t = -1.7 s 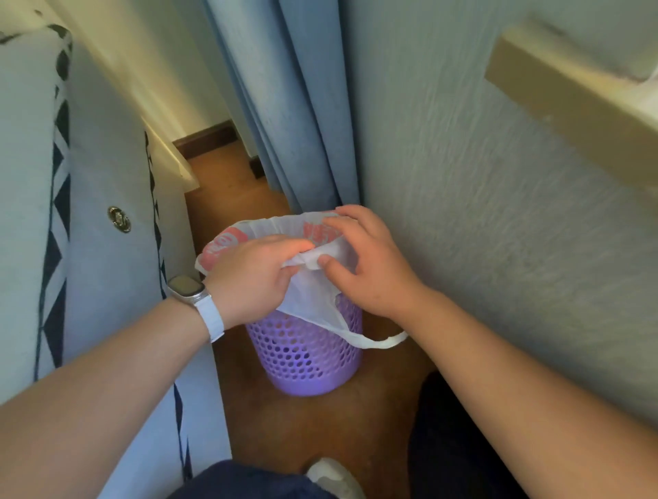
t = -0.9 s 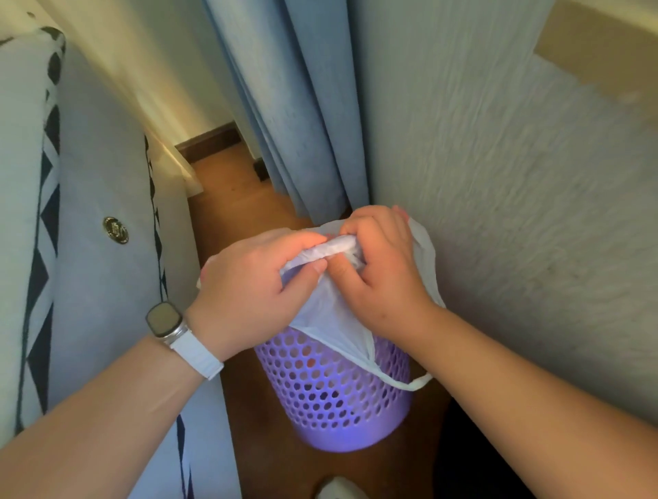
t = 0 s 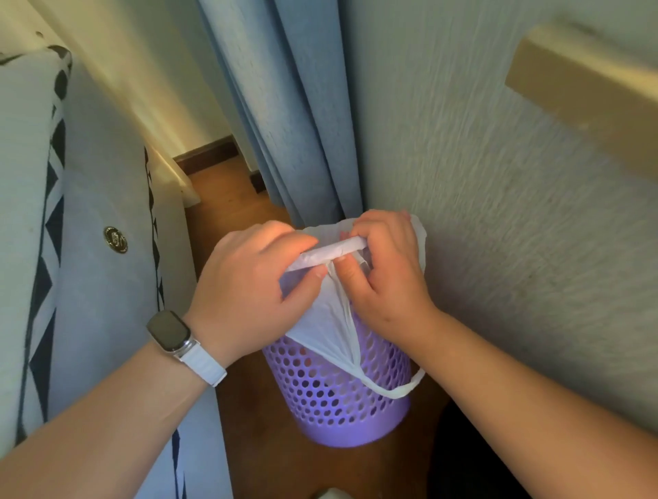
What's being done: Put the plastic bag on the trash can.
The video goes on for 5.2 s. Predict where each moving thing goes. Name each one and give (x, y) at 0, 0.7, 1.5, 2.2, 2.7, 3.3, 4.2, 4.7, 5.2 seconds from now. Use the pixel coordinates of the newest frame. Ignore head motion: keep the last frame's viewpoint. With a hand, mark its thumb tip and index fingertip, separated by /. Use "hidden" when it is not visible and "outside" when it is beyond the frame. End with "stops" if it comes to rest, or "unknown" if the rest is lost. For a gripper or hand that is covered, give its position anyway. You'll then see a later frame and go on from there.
purple perforated trash can: (333, 350) (335, 349) (321, 336) (333, 340) (326, 327) (335, 352) (319, 338) (322, 349) (309, 341)
white plastic bag with red print: (327, 280) (321, 261) (325, 260) (332, 264) (320, 258) (331, 252) (310, 240) (317, 241) (311, 243)
left hand: (321, 258)/(314, 243) (306, 245)/(310, 240) (307, 243)/(313, 239) (314, 246)/(312, 220) (303, 244)/(308, 233) (330, 248)/(324, 224) (286, 231)/(290, 239) (309, 241)/(303, 217) (293, 239)/(294, 236)
right hand: (341, 246)/(350, 240) (353, 238)/(360, 211) (341, 246)/(349, 220) (348, 233)/(359, 227) (349, 236)/(355, 206) (339, 238)/(351, 234) (342, 236)/(350, 230) (330, 242)/(343, 234) (328, 247)/(332, 226)

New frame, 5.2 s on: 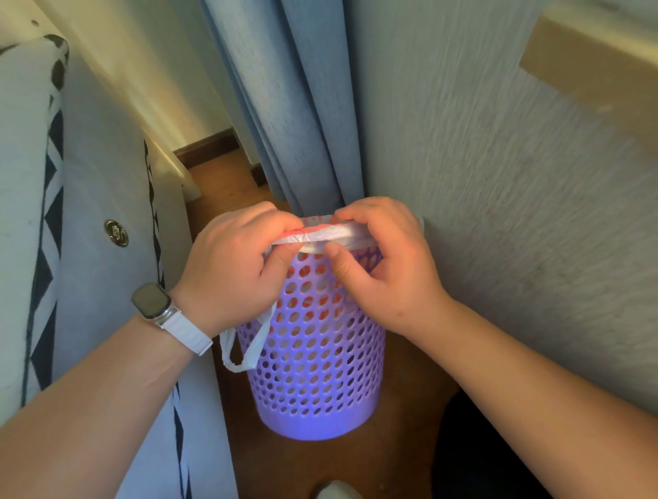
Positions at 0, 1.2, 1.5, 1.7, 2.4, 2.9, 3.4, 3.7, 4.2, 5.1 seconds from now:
purple perforated trash can: (313, 334) (317, 327) (330, 333) (338, 333) (325, 320) (337, 341) (329, 307) (348, 332) (343, 326) (333, 326)
white plastic bag with red print: (314, 235) (320, 223) (324, 222) (331, 229) (321, 220) (339, 234) (327, 219) (338, 229) (335, 229) (327, 229)
left hand: (296, 231)/(296, 228) (292, 228)/(297, 229) (289, 221)/(292, 229) (313, 240)/(312, 211) (289, 224)/(297, 224) (329, 235)/(334, 220) (302, 237)/(304, 228) (324, 244)/(317, 222) (307, 231)/(307, 226) (301, 228)/(300, 227)
right hand: (331, 239)/(335, 218) (355, 228)/(357, 202) (370, 217)/(369, 218) (353, 228)/(354, 224) (358, 220)/(358, 209) (339, 234)/(344, 221) (353, 230)/(355, 206) (354, 226)/(360, 217) (356, 231)/(359, 199) (347, 233)/(354, 205)

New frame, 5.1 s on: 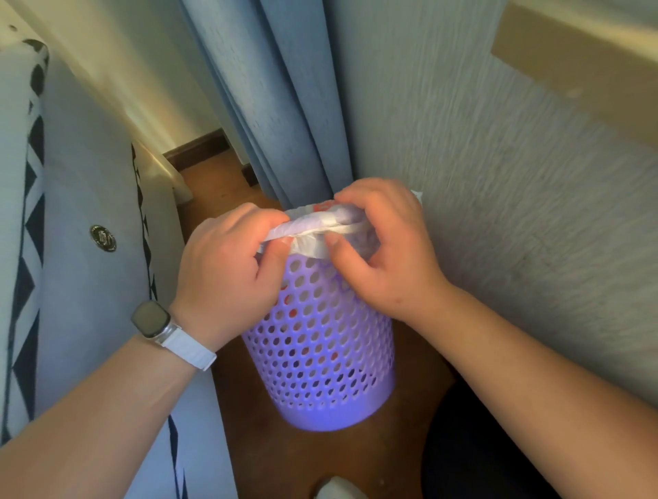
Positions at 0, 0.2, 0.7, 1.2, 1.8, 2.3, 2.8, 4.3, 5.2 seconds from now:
purple perforated trash can: (320, 324) (318, 328) (326, 321) (318, 323) (337, 333) (314, 324) (329, 339) (325, 324) (331, 323)
white plastic bag with red print: (311, 226) (311, 227) (319, 221) (314, 228) (323, 229) (315, 240) (319, 246) (321, 229) (325, 227)
left hand: (284, 227)/(283, 226) (272, 222)/(273, 226) (304, 238)/(300, 210) (275, 222)/(277, 223) (314, 239)/(307, 209) (286, 231)/(292, 229) (291, 234)/(294, 235) (298, 237)/(302, 232) (312, 237)/(320, 224)
right hand: (331, 230)/(337, 201) (345, 217)/(348, 189) (339, 225)/(348, 215) (348, 216)/(345, 190) (346, 224)/(349, 215) (345, 220)/(342, 202) (352, 224)/(353, 221) (333, 236)/(343, 210) (331, 230)/(337, 220)

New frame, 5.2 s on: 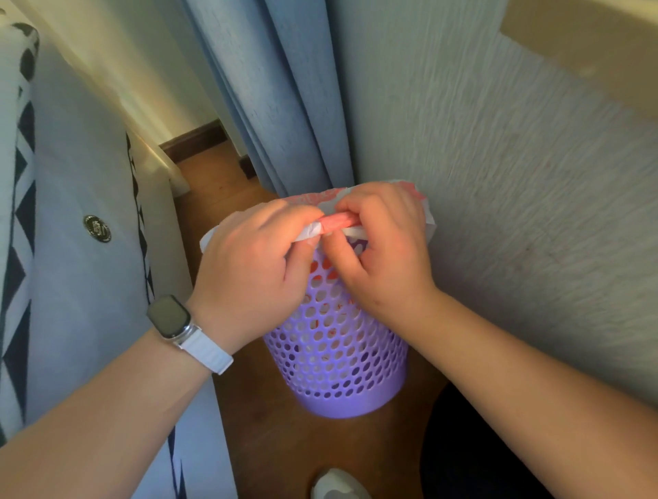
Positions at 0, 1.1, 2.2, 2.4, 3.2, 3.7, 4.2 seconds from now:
purple perforated trash can: (330, 314) (324, 312) (331, 319) (330, 311) (328, 321) (341, 312) (323, 327)
white plastic bag with red print: (325, 216) (320, 215) (321, 219) (321, 211) (331, 220) (337, 217) (331, 235)
left hand: (311, 226)/(320, 213) (312, 225)/(310, 212) (296, 232)/(305, 220) (290, 224)/(296, 215) (292, 227)/(292, 218) (322, 239)/(311, 216) (296, 229)/(295, 231)
right hand: (331, 219)/(336, 209) (331, 221)/(335, 209) (335, 231)/(336, 198) (348, 217)/(348, 197) (336, 227)/(345, 192) (341, 219)/(356, 214) (338, 231)/(344, 192)

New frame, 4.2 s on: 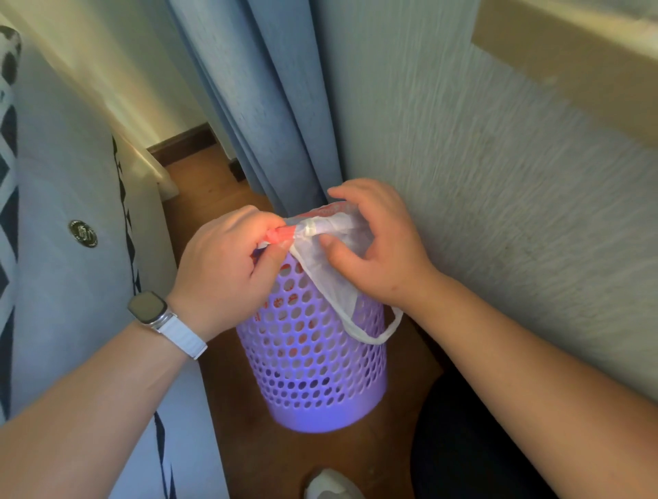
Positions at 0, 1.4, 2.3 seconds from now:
purple perforated trash can: (311, 327) (306, 302) (287, 276)
white plastic bag with red print: (318, 237) (298, 242) (284, 255)
left hand: (283, 231)/(282, 233) (281, 278)/(289, 277) (286, 321)/(290, 311)
right hand: (325, 232)/(330, 195) (328, 269)/(330, 267) (313, 318)/(306, 303)

